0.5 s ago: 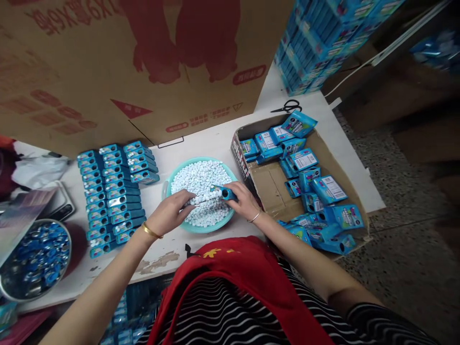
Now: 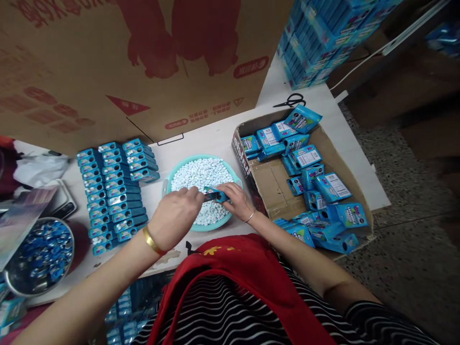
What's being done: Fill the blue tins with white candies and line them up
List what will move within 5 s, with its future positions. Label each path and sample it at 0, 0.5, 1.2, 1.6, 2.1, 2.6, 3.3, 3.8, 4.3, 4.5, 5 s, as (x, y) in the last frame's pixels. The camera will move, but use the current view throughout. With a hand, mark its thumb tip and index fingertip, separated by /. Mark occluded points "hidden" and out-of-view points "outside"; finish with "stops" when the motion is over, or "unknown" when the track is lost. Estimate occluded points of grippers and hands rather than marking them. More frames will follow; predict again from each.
narrow metal scoop: (208, 197) (200, 198) (205, 199) (211, 197) (198, 196) (197, 198) (207, 195) (158, 175) (141, 179) (135, 179) (193, 207)
blue candy tin: (216, 195) (224, 188) (223, 193) (216, 196) (228, 185) (229, 187) (217, 198) (173, 176) (143, 177) (144, 181) (144, 181)
blue candy tin: (250, 144) (250, 144) (250, 144) (250, 144) (250, 144) (250, 144) (250, 144) (250, 144) (245, 147) (256, 138) (243, 187)
left hand: (193, 202)/(196, 205) (201, 205)/(205, 202) (195, 206)/(197, 200) (198, 203)/(201, 206) (199, 202)/(201, 199) (191, 205)/(192, 199) (194, 206)/(198, 203) (165, 183)/(162, 176) (139, 188)/(138, 182) (139, 187)/(132, 181) (193, 211)/(195, 210)
right hand: (222, 199)/(215, 191) (222, 186)/(225, 182) (222, 199)/(220, 188) (216, 203)/(214, 191) (226, 184)/(229, 179) (226, 194)/(230, 183) (214, 206)/(214, 191) (247, 147)/(245, 138) (243, 156)/(245, 141) (248, 152)/(266, 127) (239, 186)/(244, 179)

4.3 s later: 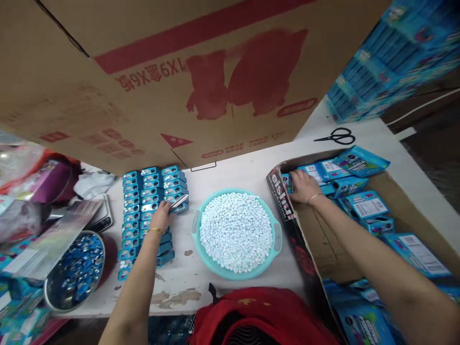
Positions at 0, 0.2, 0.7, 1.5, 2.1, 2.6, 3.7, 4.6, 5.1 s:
narrow metal scoop: (178, 203) (173, 204) (226, 243) (242, 241) (254, 247) (227, 236) (251, 245) (235, 236) (241, 242)
blue candy tin: (289, 181) (311, 179) (294, 236) (274, 233) (259, 237) (250, 217) (258, 238) (264, 226) (272, 232)
left hand: (175, 212)/(174, 206) (176, 212)/(171, 205) (226, 249)/(228, 247) (234, 249)/(234, 242) (237, 252)/(238, 252) (226, 241)/(227, 239) (239, 251)/(241, 248) (237, 241)/(241, 237) (234, 250)/(234, 241)
right hand: (286, 191)/(289, 174) (298, 192)/(324, 167) (292, 237)/(294, 225) (279, 244)/(279, 231) (269, 247)/(266, 235) (253, 216)/(254, 207) (268, 248)/(263, 236) (267, 229)/(271, 219) (277, 242)/(278, 230)

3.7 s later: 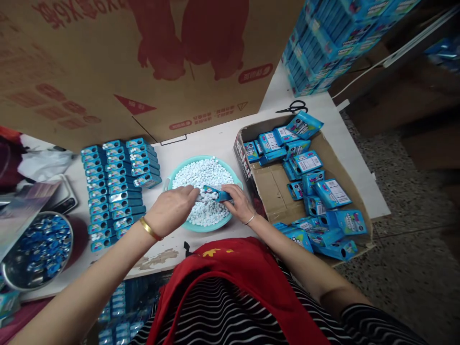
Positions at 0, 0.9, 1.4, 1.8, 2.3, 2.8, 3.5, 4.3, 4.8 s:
narrow metal scoop: (205, 196) (201, 200) (199, 197) (206, 195) (189, 201) (202, 198) (209, 200) (148, 177) (142, 181)
blue candy tin: (216, 194) (222, 185) (227, 187) (217, 194) (226, 188) (229, 185) (215, 198) (162, 175) (148, 183)
blue candy tin: (269, 142) (269, 142) (269, 142) (269, 142) (269, 142) (269, 142) (269, 142) (269, 142) (271, 156)
left hand: (194, 200)/(197, 199) (203, 204)/(206, 201) (192, 203)/(193, 197) (193, 197)/(196, 200) (186, 205)/(187, 204) (196, 204)/(197, 200) (194, 203)/(197, 207) (151, 186)/(147, 179) (145, 186)/(142, 182)
right hand: (224, 200)/(219, 190) (224, 187)/(229, 180) (230, 195)/(231, 185) (222, 201)/(220, 192) (228, 196)/(230, 183) (231, 193)/(236, 183) (220, 205)/(218, 195) (268, 153)/(267, 148) (274, 154)/(282, 150)

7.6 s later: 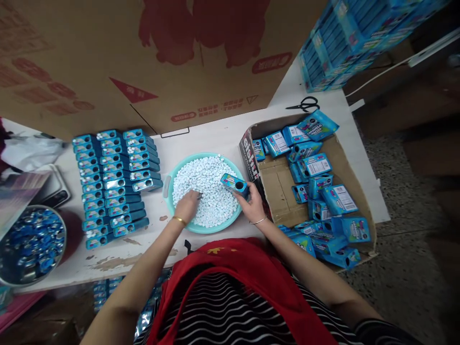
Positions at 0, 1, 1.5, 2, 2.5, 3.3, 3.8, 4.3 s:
narrow metal scoop: (199, 196) (219, 204) (191, 203) (204, 198) (211, 203) (202, 198) (207, 198) (220, 204)
blue candy tin: (234, 185) (223, 199) (232, 181) (235, 184) (227, 196) (233, 181) (239, 184) (227, 199)
left hand: (197, 201)/(199, 199) (203, 207)/(207, 211) (186, 208)/(189, 207) (203, 204)/(203, 199) (201, 211)/(203, 206) (201, 203)/(204, 199) (201, 206)/(202, 199) (206, 207)/(212, 204)
right hand: (236, 195)/(240, 187) (234, 206)/(226, 194) (232, 190)/(238, 181) (234, 194)/(240, 185) (237, 205)/(231, 194) (233, 190)/(239, 183) (240, 194)/(245, 184) (234, 207)/(229, 196)

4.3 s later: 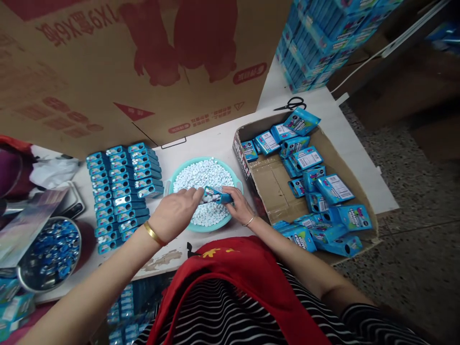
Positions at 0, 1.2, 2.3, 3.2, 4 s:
narrow metal scoop: (208, 197) (148, 197) (203, 201) (211, 195) (202, 197)
blue candy tin: (218, 196) (148, 202) hidden hidden hidden
blue candy tin: (249, 150) (248, 149) (241, 186) (218, 194) (228, 182)
left hand: (195, 200)/(202, 198) (144, 208)/(143, 203) (203, 204)/(203, 201) (196, 200)/(204, 201) (205, 199)/(207, 195)
right hand: (227, 202)/(221, 192) (241, 157)/(254, 146) (240, 194)/(246, 184) (228, 201)/(221, 191) (231, 192)/(235, 181)

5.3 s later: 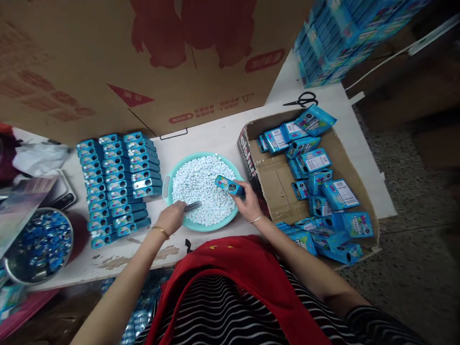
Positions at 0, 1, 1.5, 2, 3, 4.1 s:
narrow metal scoop: (191, 207) (208, 199) (189, 192) (202, 192) (214, 200) (141, 208)
blue candy tin: (229, 187) (220, 194) (223, 194) (236, 185) (222, 196) (147, 213)
blue candy tin: (303, 146) (303, 146) (303, 146) (303, 146) (303, 146) (301, 159)
left hand: (186, 211)/(188, 211) (198, 206)/(202, 198) (181, 201)/(183, 197) (204, 196)/(207, 193) (198, 207)/(202, 208) (141, 218)/(139, 214)
right hand: (234, 195)/(235, 184) (232, 202)/(224, 191) (233, 200)/(227, 190) (238, 194)/(242, 183) (231, 204)/(226, 194) (294, 166)/(303, 155)

